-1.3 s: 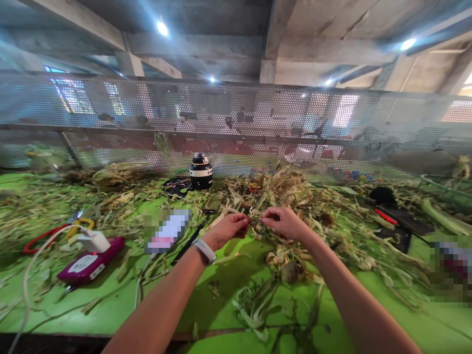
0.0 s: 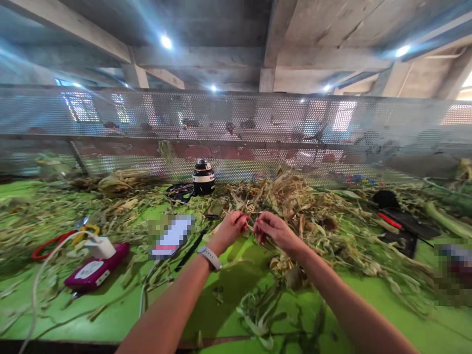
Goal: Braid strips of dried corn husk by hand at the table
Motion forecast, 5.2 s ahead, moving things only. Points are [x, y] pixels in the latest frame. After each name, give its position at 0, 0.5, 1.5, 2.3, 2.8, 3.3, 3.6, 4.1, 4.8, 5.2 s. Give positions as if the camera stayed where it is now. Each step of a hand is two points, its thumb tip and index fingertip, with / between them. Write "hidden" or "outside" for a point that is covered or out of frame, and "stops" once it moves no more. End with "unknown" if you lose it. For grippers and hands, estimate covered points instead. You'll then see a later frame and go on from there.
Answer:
thin corn husk braid with loose strands: [251, 219] [250, 222] [273, 229] [253, 215] [249, 218] [264, 234] [261, 229] [253, 210] [252, 215] [254, 214]
left hand: [248, 218]/[247, 226] [242, 222]/[247, 228] [274, 272]/[274, 280] [245, 218]/[247, 224] [244, 218]/[248, 225] [271, 282]/[272, 290] [256, 252]/[257, 260] [220, 205]/[224, 207] [249, 216]/[250, 219] [250, 217]/[250, 225]
right hand: [257, 221]/[260, 231] [254, 227]/[257, 234] [286, 203]/[290, 209] [258, 218]/[263, 229] [249, 228]/[255, 238] [274, 219]/[282, 228] [282, 202]/[286, 211] [298, 210]/[308, 217] [256, 222]/[258, 226] [260, 215]/[264, 227]

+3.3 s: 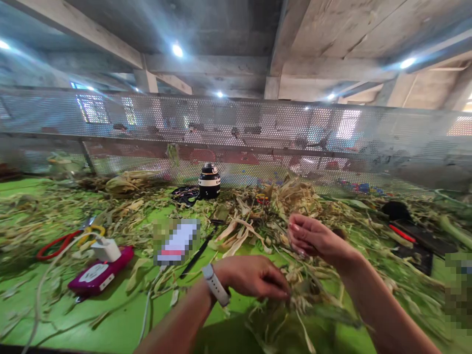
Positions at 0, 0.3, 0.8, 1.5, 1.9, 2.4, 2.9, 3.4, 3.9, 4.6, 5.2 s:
thin corn husk braid with loose strands: [274, 244] [271, 238] [260, 217] [260, 223] [263, 222] [266, 224] [263, 225] [271, 226] [275, 235] [267, 217] [261, 222]
left hand: [282, 296]/[283, 304] [265, 262]/[265, 270] [227, 210]/[231, 213] [257, 223]/[258, 227] [258, 224]/[257, 233] [262, 228]/[259, 238] [257, 229]/[256, 239] [260, 244]/[261, 254] [265, 261]/[262, 265] [254, 217]/[254, 221] [258, 223]/[259, 227]
right hand: [287, 228]/[294, 238] [293, 211]/[296, 220] [307, 218]/[317, 227] [265, 230]/[266, 235] [269, 223]/[273, 236] [273, 223]/[281, 236] [271, 226]/[276, 239] [287, 221]/[285, 225] [296, 218]/[304, 226] [291, 227]/[287, 222] [263, 232]/[260, 235]

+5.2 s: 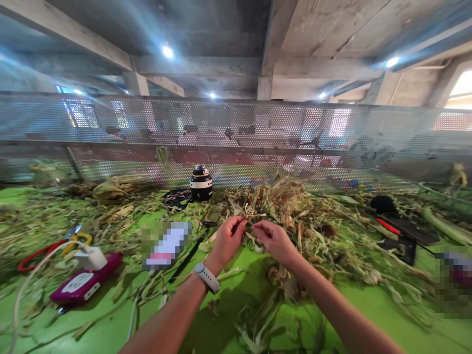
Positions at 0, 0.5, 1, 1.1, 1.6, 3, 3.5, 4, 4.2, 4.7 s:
thin corn husk braid with loose strands: [250, 221] [248, 228] [257, 220] [262, 227] [255, 220] [244, 226] [245, 225] [247, 226] [250, 225] [253, 226]
left hand: [246, 222]/[248, 226] [242, 229]/[245, 237] [237, 236]/[241, 241] [250, 252]/[252, 260] [228, 231]/[229, 237] [237, 218]/[237, 222] [242, 227]/[243, 234] [243, 227]/[246, 233] [248, 225]/[248, 228] [254, 229]/[253, 227]
right hand: [251, 231]/[249, 235] [258, 239]/[253, 243] [280, 213]/[280, 218] [280, 213]/[281, 219] [280, 216]/[283, 224] [250, 237]/[255, 242] [249, 232]/[249, 239] [250, 228]/[256, 240] [254, 224]/[261, 231] [251, 240]/[249, 239]

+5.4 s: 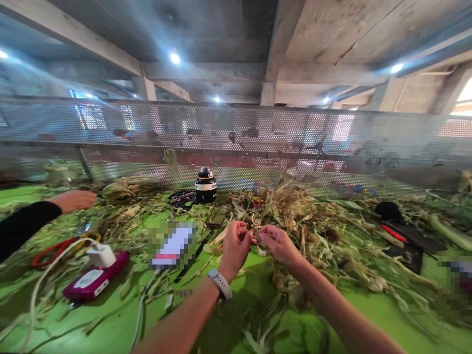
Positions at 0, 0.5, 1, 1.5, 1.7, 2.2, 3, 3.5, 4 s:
thin corn husk braid with loose strands: [254, 231] [266, 235] [267, 241] [266, 239] [265, 239] [261, 242] [264, 256] [266, 255] [264, 252]
left hand: [253, 232]/[250, 227] [264, 241]/[269, 246] [267, 253]/[266, 252] [265, 242]/[263, 246] [266, 246]/[265, 248] [262, 242]/[259, 244] [266, 258]/[261, 261] [269, 264]/[264, 265] [269, 267]/[265, 266]
right hand: [255, 235]/[259, 241] [268, 226]/[269, 231] [268, 225]/[268, 231] [272, 243]/[273, 247] [268, 238]/[271, 245] [265, 240]/[267, 248] [270, 258]/[275, 256] [274, 255]/[284, 258] [263, 242]/[271, 247]

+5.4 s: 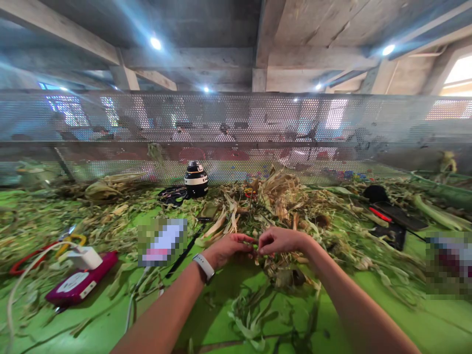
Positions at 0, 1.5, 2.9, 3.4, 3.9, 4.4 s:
thin corn husk braid with loose strands: [255, 245] [251, 237] [251, 232] stops
left hand: [256, 250]/[255, 244] [250, 244]/[257, 243] [247, 238]/[251, 236] [245, 231]/[248, 229] [248, 226]/[248, 232] [247, 226]/[247, 231]
right hand: [262, 254]/[263, 257] [257, 247]/[253, 244] [255, 239]/[251, 239] [266, 239]/[270, 241] [259, 236]/[261, 235] [254, 242]/[261, 239]

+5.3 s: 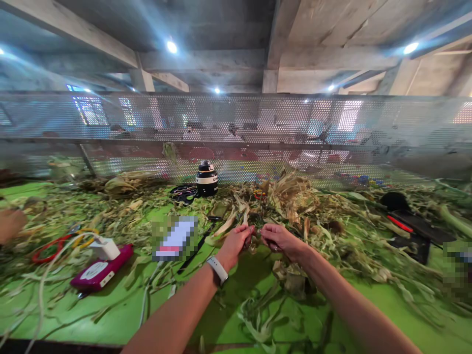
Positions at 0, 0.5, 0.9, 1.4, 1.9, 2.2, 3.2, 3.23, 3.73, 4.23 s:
right hand: [258, 231]/[265, 239] [261, 230]/[265, 237] [257, 241]/[262, 245] [258, 242]/[262, 245] [257, 233]/[264, 237] [247, 252]/[254, 256] [259, 228]/[262, 233] [259, 229]/[263, 233] [276, 231]/[281, 235] [277, 217]/[282, 223]

